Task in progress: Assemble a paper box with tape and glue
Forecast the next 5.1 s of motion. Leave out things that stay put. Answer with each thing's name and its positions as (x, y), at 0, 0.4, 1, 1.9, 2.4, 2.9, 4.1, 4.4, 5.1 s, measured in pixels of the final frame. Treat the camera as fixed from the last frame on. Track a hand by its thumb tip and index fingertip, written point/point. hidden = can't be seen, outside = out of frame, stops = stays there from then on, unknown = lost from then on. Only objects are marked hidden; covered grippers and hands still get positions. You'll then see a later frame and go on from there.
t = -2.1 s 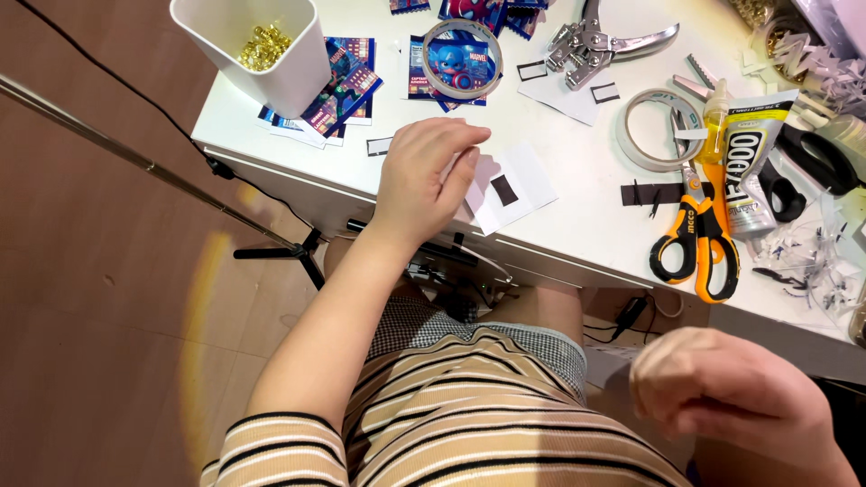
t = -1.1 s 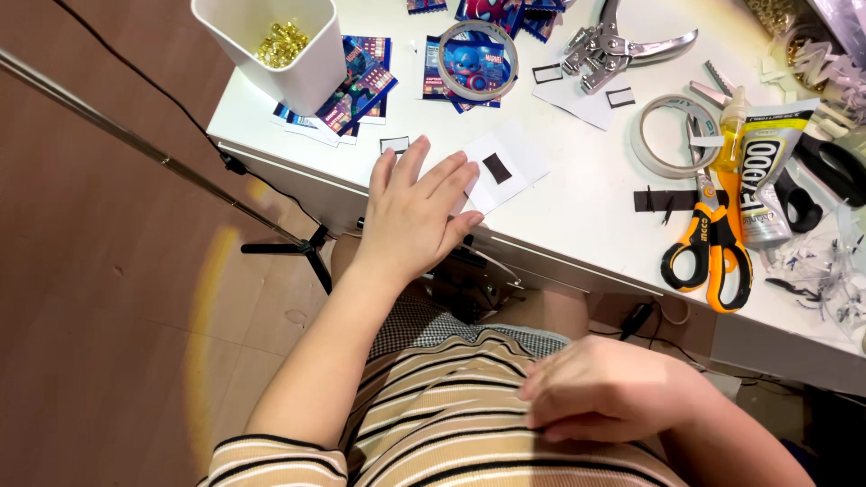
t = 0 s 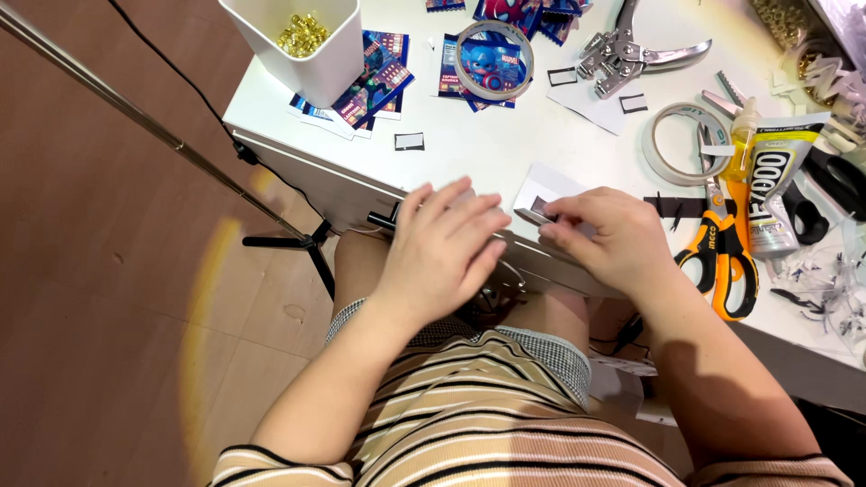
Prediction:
left hand: (504, 246)/(507, 219) (521, 245)/(530, 210) (511, 235)/(521, 201) (518, 228)/(524, 204) (520, 208)/(516, 186) (523, 216)/(521, 206) (543, 205)/(526, 196) (529, 209)/(525, 197) (526, 224)/(521, 214)
right hand: (546, 228)/(548, 211) (547, 215)/(549, 198) (543, 207)/(534, 197) (545, 206)/(538, 200) stops

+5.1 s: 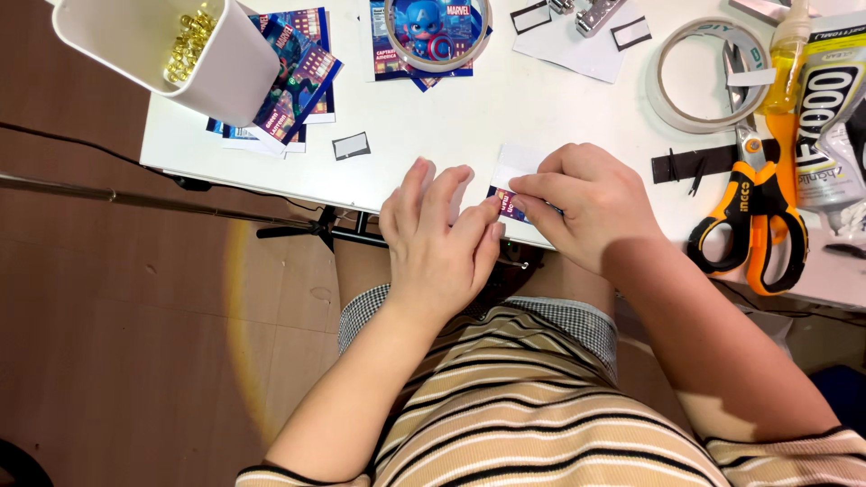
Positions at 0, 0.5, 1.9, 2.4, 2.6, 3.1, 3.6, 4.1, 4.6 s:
blue Marvel-printed paper wrapper with white back: (528, 188) (531, 194) (557, 198) (555, 198) (556, 197) (555, 198) (553, 203) (555, 194) (552, 190)
left hand: (498, 223)/(494, 208) (488, 233)/(494, 196) (518, 223)/(514, 216) (493, 214)/(508, 212) (488, 209)/(505, 211) (451, 200)/(478, 189) (502, 219)/(479, 175) (384, 190)/(424, 176) (410, 226)/(407, 248)
right hand: (523, 191)/(516, 187) (523, 194)/(518, 188) (554, 226)/(613, 95) (550, 225)/(600, 108) (551, 224)/(607, 101) (551, 227)/(591, 109) (549, 231)/(582, 114) (551, 227)/(585, 112) (549, 223)/(583, 112)

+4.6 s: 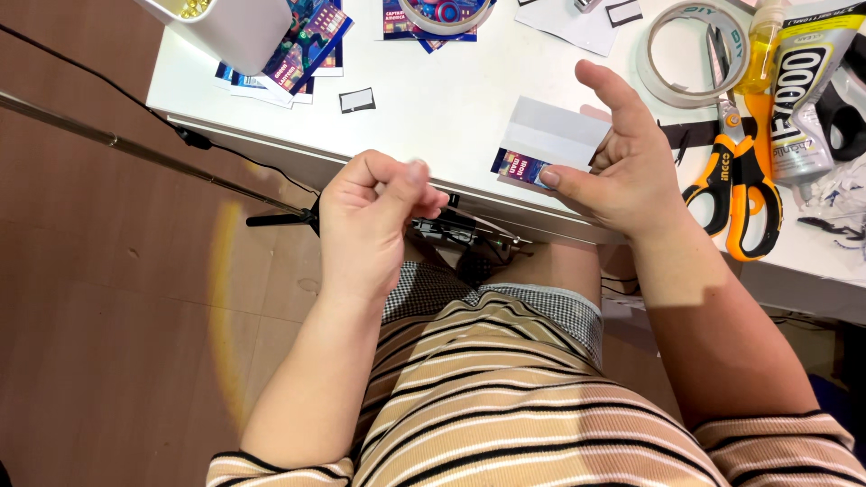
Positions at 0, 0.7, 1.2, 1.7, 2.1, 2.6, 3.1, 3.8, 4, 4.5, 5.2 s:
blue Marvel-printed paper wrapper with white back: (549, 146) (545, 133) (527, 153) stops
left hand: (417, 163)/(411, 187) (479, 204)/(482, 213) (535, 207)/(535, 193) (528, 217)/(537, 198) (529, 211)/(534, 200) (525, 213)/(534, 201) (525, 211)/(532, 202) (521, 213)/(534, 200) (519, 214)/(532, 200) (517, 210)/(531, 203) (507, 207)/(521, 183)
right hand: (546, 177)/(581, 71) (550, 153)/(572, 86) (553, 140)/(556, 122) (552, 181)/(553, 180) (551, 180)/(556, 182) (547, 179)/(557, 182) (548, 176)/(569, 191) (550, 173)/(557, 176) (587, 123)/(591, 133) (617, 115)/(636, 116) (550, 148)/(556, 146)

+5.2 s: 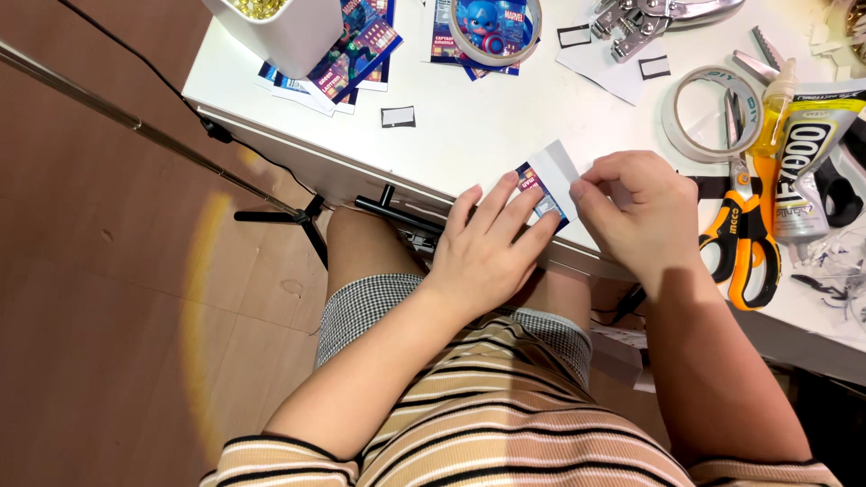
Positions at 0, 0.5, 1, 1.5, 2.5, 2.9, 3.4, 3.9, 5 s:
right hand: (579, 183)/(586, 181) (573, 173)/(558, 161) (559, 182)/(546, 165) (561, 184)/(544, 173) (559, 206)/(542, 174) (570, 196)/(542, 176) (563, 200)/(540, 176) (584, 170)/(563, 164) (562, 187)/(566, 182)

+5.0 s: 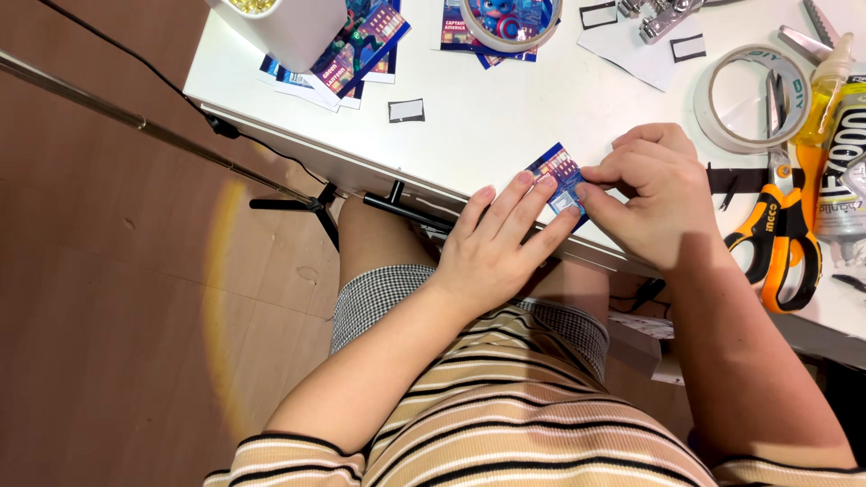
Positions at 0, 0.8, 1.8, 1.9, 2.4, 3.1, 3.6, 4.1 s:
blue Marvel-printed paper wrapper with white back: (560, 185) (567, 186) (565, 188) (564, 187) (561, 187) (574, 202) (584, 186) (634, 185)
left hand: (551, 230)/(571, 208) (548, 230)/(575, 212) (549, 235)/(584, 216) (549, 236)/(583, 216) (552, 237)/(584, 217) (558, 239)/(575, 198) (539, 201)/(549, 164) (605, 165)/(601, 140)
right hand: (579, 183)/(584, 178) (569, 186)/(589, 180) (594, 182)/(564, 170) (591, 180)/(560, 164) (598, 180)/(561, 155) (601, 220)/(611, 141) (584, 221)/(600, 188) (614, 252)/(709, 118)

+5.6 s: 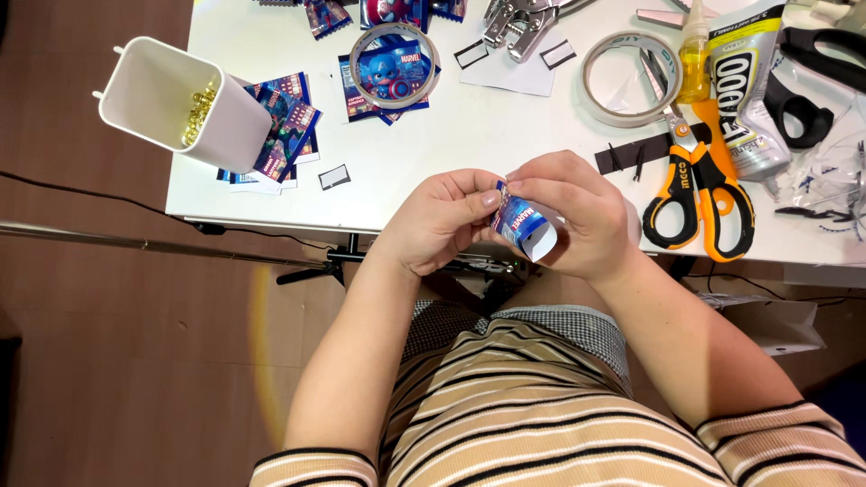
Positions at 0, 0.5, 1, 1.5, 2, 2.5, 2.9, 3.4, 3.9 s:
blue Marvel-printed paper wrapper with white back: (524, 223) (525, 218) (528, 204) (532, 163) (533, 164) (531, 168) (544, 148) (533, 172) (510, 221)
left hand: (500, 195)/(510, 196) (499, 192)/(509, 190) (492, 183)/(501, 178) (488, 174)/(495, 154) (501, 186)/(500, 194) (503, 188)/(498, 202) (511, 183)/(510, 182) (511, 194)/(511, 173) (491, 198)/(498, 199)
right hand: (490, 222)/(507, 190) (488, 234)/(510, 185) (496, 236)/(524, 159) (544, 176)/(589, 139) (552, 170)/(596, 139) (550, 177)/(597, 140) (530, 184)/(587, 109) (525, 197)/(542, 169) (507, 197)/(518, 193)

